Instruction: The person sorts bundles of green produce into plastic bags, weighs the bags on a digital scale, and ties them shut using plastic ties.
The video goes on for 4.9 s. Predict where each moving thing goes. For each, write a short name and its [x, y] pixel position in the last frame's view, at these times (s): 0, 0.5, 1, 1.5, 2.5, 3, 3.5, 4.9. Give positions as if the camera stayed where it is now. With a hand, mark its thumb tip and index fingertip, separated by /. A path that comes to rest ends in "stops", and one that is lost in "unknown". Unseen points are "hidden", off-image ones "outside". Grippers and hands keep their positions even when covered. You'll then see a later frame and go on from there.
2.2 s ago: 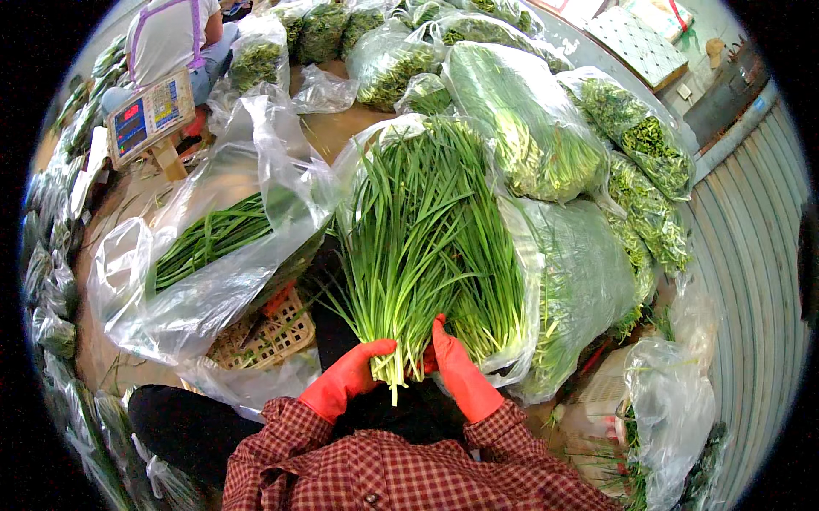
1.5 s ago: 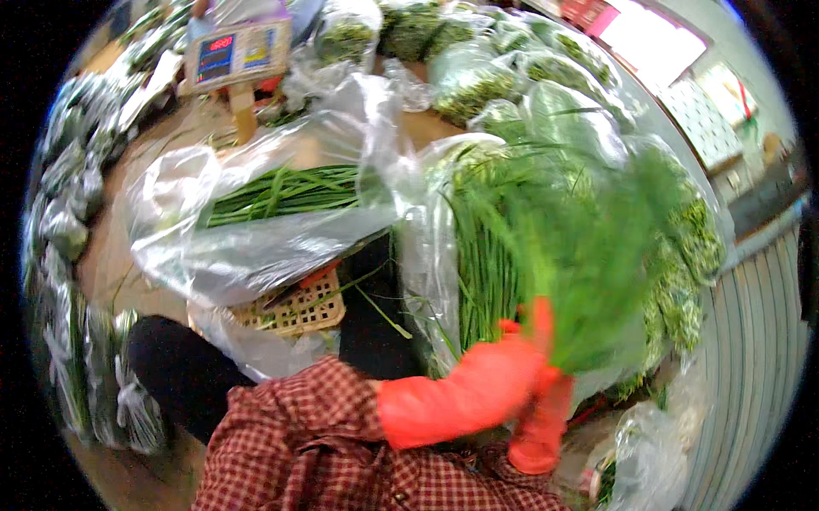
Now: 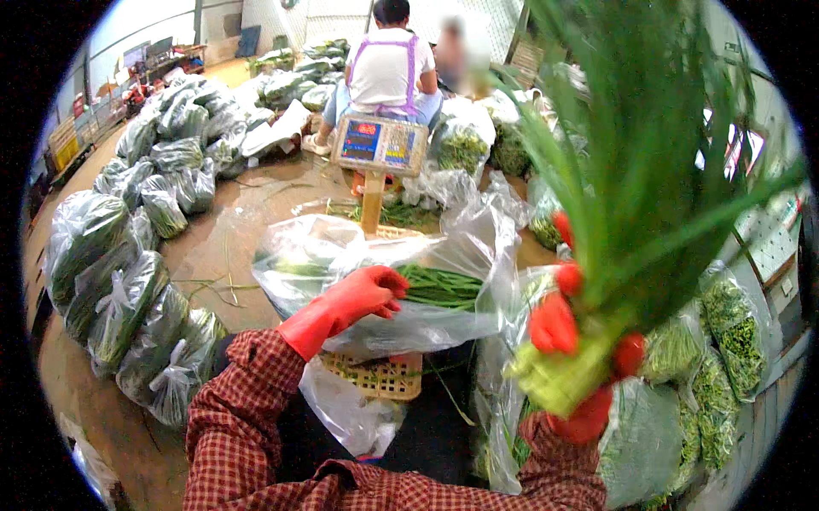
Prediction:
bunch of green chives: [627, 217] [353, 279] [371, 279] [356, 267] [375, 275] stops
bunch of green chives: hidden hidden hidden hidden hidden [565, 373] [565, 373] [550, 395]
clear plastic bag of chives: [390, 281] [364, 283] [362, 284] [351, 278] [375, 277] stops
left hand: [394, 298]/[404, 286] [266, 215]/[263, 176] [245, 273]/[255, 203] [261, 219]/[266, 177] [337, 191]/[328, 188] [492, 479]/[501, 472] [490, 495]/[496, 490] [512, 473]/[517, 457]
right hand: [638, 349]/[564, 233] [437, 299]/[426, 254] [457, 299]/[451, 269] [445, 297]/[434, 252] [553, 155]/[548, 147] [638, 396]/[638, 386] [551, 478]/[590, 465] [538, 450]/[544, 442]

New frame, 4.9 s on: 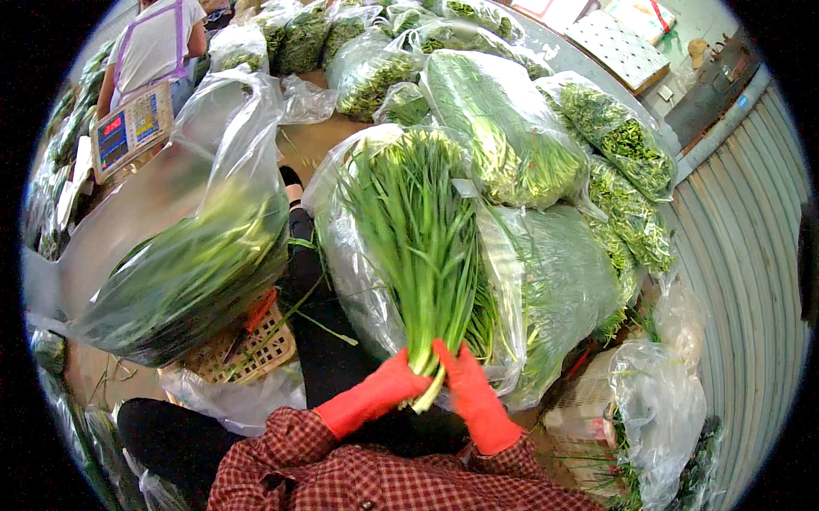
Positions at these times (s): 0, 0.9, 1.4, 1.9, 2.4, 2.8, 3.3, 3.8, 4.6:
bunch of green chives: [422, 275] [614, 244] [553, 289] outside [166, 289] [165, 265] [156, 268] [151, 266] [161, 268]
clear plastic bag of chives: [179, 262] [179, 262] [179, 262] [179, 262] [180, 275] [163, 281] [167, 279] [142, 287] [143, 282]
left hand: [431, 380]/[426, 358] [457, 418]/[470, 381] [442, 340]/[446, 334] [300, 293]/[319, 258] [78, 343]/[57, 265] [77, 372]/[55, 279] [61, 333]/[43, 244] unknown
right hand: [439, 347]/[444, 330] [587, 318]/[580, 292] [591, 356]/[534, 316] [147, 14]/outside [250, 243]/[223, 222] [244, 214]/[208, 185] [241, 251]/[204, 206] [194, 261]/[168, 271] [236, 198]/[256, 112]

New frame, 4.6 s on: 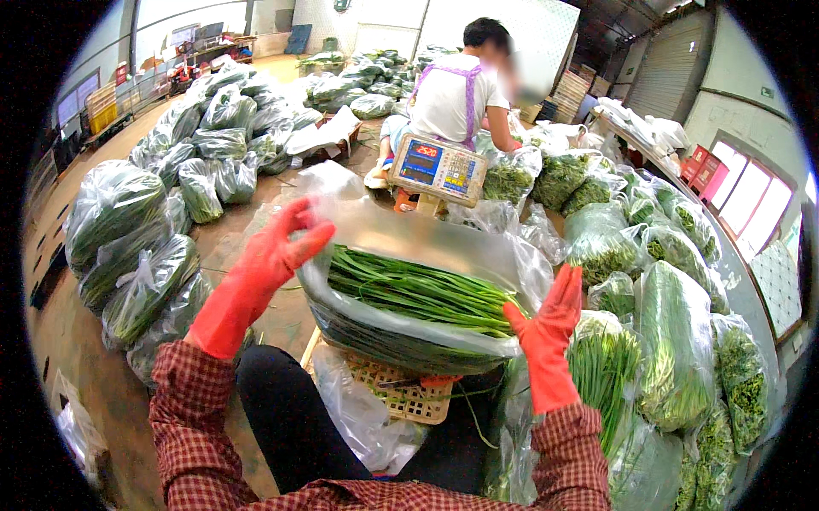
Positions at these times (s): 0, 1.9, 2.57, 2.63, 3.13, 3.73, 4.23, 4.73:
clear plastic bag of chives: [416, 300] [378, 289] [350, 286] [365, 286] [361, 302] [356, 297] [384, 310] [405, 307]
left hand: [324, 228]/[320, 208] [258, 167]/[287, 145] [274, 189]/[276, 140] [290, 209]/[260, 133] [429, 312]/[426, 313] [454, 316]/[463, 310] [403, 274]/[402, 249] [366, 224]/[385, 230]
right hand: [516, 306]/[573, 267] [455, 211]/[458, 226] [474, 251]/[484, 225] [529, 231]/[536, 213] [474, 271]/[436, 301] [470, 241]/[446, 240] [478, 308]/[475, 293] [464, 302]/[476, 280]

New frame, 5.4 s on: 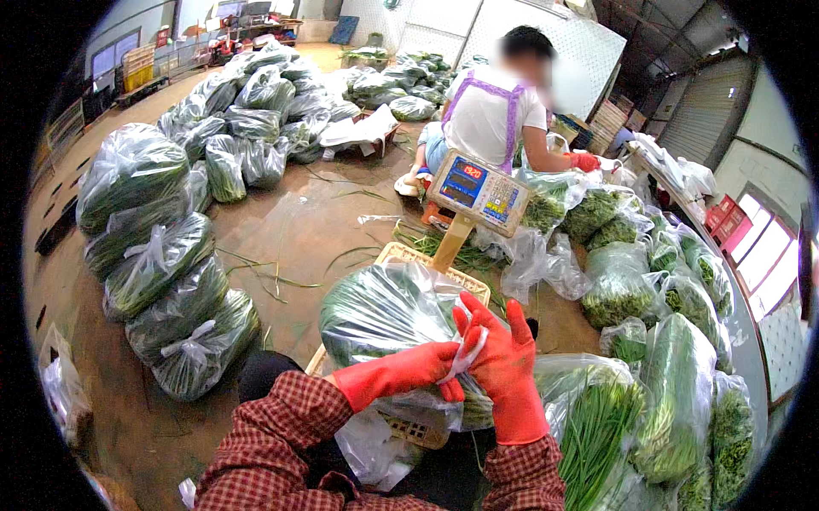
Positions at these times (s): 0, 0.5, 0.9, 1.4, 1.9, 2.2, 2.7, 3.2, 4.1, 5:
clear plastic bag of chives: [403, 332] [419, 343] [421, 329] [405, 319] [184, 84] [211, 197] stops
left hand: [466, 367]/[477, 365] [422, 298]/[419, 289] [363, 361]/[336, 343] [348, 384]/[348, 361] [152, 131]/[149, 123] [196, 199]/[213, 201] [229, 225]/[251, 225] [376, 357]/[382, 349] [360, 436]/[353, 425] [209, 351]/[212, 357]
right hand: [523, 309]/[476, 298] [480, 371]/[467, 366] [443, 342]/[449, 328] [485, 366]/[488, 347] [134, 103]/[135, 65] [329, 285]/[323, 263] [433, 334]/[430, 325] [448, 378]/[451, 365] [432, 399]/[423, 381] [416, 231]/[418, 236]

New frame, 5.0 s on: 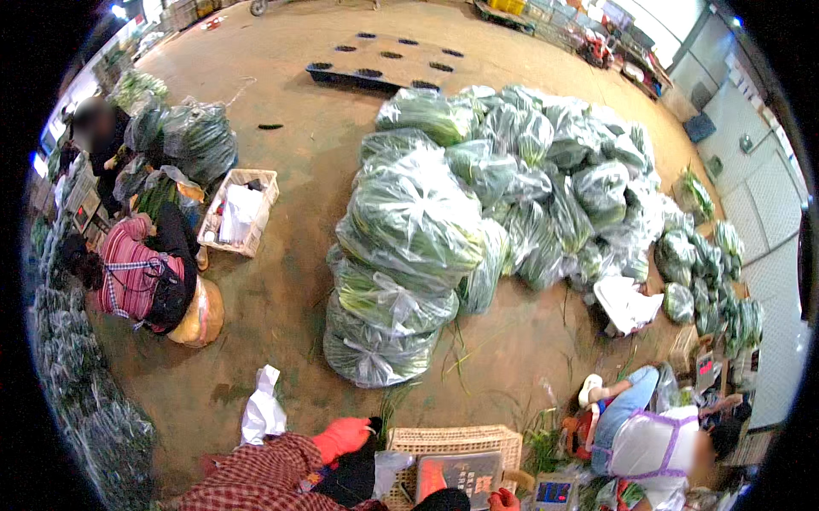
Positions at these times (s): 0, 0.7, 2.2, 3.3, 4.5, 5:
clear plastic bag of chives: [482, 172] [482, 172] [474, 174] [512, 155] [424, 188] [427, 171]
left hand: [368, 433]/[368, 425] [426, 368]/[412, 370] [393, 265]/[365, 270] [447, 198]/[439, 195] [384, 229]/[382, 231] [408, 203]/[401, 212]
right hand: [493, 497]/[498, 491] [586, 377]/[588, 378] [494, 175]/[482, 200] [560, 149]/[556, 158] [458, 172]/[453, 179] [476, 177]/[475, 178]

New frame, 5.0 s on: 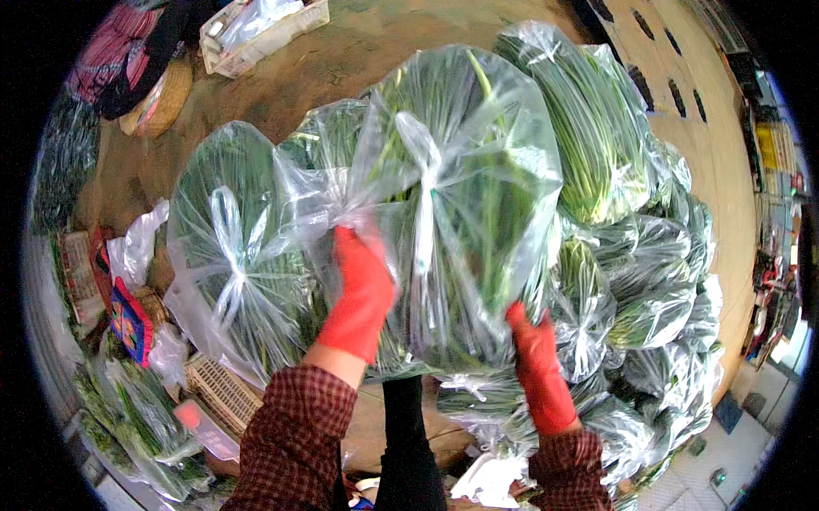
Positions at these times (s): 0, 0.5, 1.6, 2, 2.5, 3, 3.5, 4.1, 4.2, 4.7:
clear plastic bag of chives: hidden [400, 334] [467, 411] [381, 219] [375, 195] [340, 205] stops
clear plastic bag of chives: [461, 204] [483, 214] [459, 152] stops
clear plastic bag of chives: [576, 128] [576, 128] [576, 128] [576, 128] [576, 128] [574, 117] [598, 119] [368, 270] stops
left hand: [372, 214]/[361, 209] [459, 223]/[448, 176] [328, 423]/[332, 372] [287, 172]/[241, 92] [401, 294]/[397, 219] [389, 302]/[376, 237] [425, 288]/[420, 214] [316, 465]/[308, 453] [303, 485]/[299, 481] [333, 482]/[334, 479]
right hand: [513, 305]/[520, 293] [450, 357]/[454, 361] [502, 483]/[474, 458] [276, 492]/[257, 466] [563, 287]/[597, 275] [556, 191]/[577, 179] [562, 224]/[581, 208] [490, 430]/[504, 426] [465, 446]/[476, 442] [305, 374]/[304, 366]

